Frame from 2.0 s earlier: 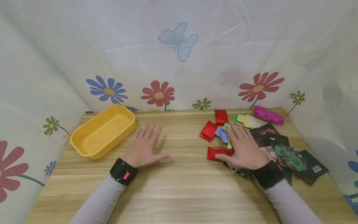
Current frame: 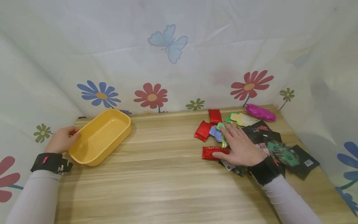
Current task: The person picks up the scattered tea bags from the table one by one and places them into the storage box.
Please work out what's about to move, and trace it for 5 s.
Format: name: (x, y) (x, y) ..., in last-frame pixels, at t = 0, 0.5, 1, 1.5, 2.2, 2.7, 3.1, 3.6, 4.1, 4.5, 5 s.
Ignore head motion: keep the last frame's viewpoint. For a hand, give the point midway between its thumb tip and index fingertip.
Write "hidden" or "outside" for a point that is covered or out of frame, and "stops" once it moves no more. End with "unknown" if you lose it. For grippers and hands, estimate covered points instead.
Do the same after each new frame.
yellow plastic storage box: (101, 137) (115, 137) (142, 146) (167, 166) (182, 180) stops
red tea packet with gold lettering: (215, 153) (215, 153) (214, 153) (214, 152) (217, 144) (218, 143) (217, 142) (188, 149) (179, 161) stops
left hand: (88, 132) (100, 138) (125, 154) (146, 173) (160, 192) (159, 155) (161, 151) (164, 153) stops
right hand: (219, 138) (214, 147) (213, 152) (214, 152) (216, 145) (217, 143) (215, 142) (188, 148) (182, 148) (220, 126) (249, 114)

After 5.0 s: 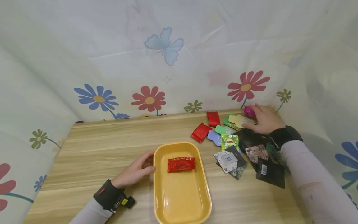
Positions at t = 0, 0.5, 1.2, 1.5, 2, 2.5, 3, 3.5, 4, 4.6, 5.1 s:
magenta foil tea packet: (249, 112) (251, 113) (248, 110) (234, 110) (186, 143) (171, 171) (174, 178) stops
right hand: (247, 115) (252, 113) (251, 111) (238, 112) (192, 142) (177, 169) (176, 171) (188, 146) (204, 120) (213, 117) (214, 121)

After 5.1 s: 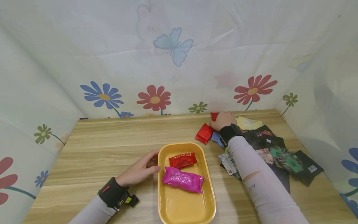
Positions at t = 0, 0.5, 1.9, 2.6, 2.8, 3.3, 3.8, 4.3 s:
plain red foil tea packet: (215, 116) (214, 115) (182, 194) (193, 212) stops
plain red foil tea packet: (205, 134) (205, 134) (205, 134) (205, 134) (204, 133) (202, 131) (197, 133) (198, 134)
right hand: (218, 122) (219, 121) (185, 192) (201, 147) (206, 133) (204, 129) (201, 133) (198, 133)

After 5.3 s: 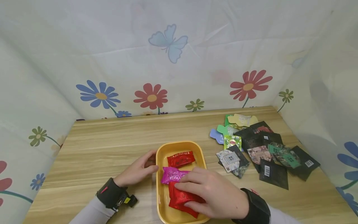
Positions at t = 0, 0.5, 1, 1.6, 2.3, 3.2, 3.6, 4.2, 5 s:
black and white floral tea sachet: (231, 159) (231, 159) (231, 159) (231, 159) (227, 161) (227, 158) (213, 159) (177, 157) (173, 165)
right hand: (182, 196) (184, 188) (219, 135) (236, 136) (229, 148) (228, 155) (211, 159) (177, 159) (213, 138)

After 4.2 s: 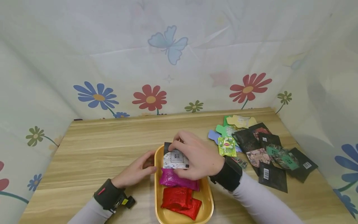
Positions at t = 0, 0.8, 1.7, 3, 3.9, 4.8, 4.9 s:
black and white floral tea sachet: (176, 157) (170, 165) stops
black tea sachet with green label: (239, 164) hidden (230, 168) (207, 160) (188, 162) stops
right hand: (175, 159) (212, 139) (229, 165) (209, 163) (198, 148) (218, 157) (218, 157)

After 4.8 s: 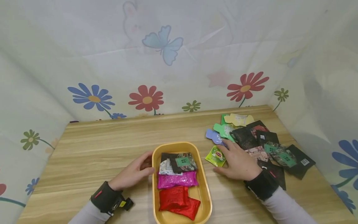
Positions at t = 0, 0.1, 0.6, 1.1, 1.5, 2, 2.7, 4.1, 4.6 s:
yellow-green Lipton tea sachet: (216, 156) (216, 156) (214, 156) (214, 158) (214, 151) (187, 153) (181, 159) stops
black tea sachet with barcode: (275, 173) (275, 173) (275, 173) (275, 173) (275, 173) (275, 173) (275, 173) (267, 170) (266, 172)
right hand: (216, 156) (216, 156) (215, 157) (216, 157) (214, 151) (189, 154) (185, 156) (264, 165) (265, 172)

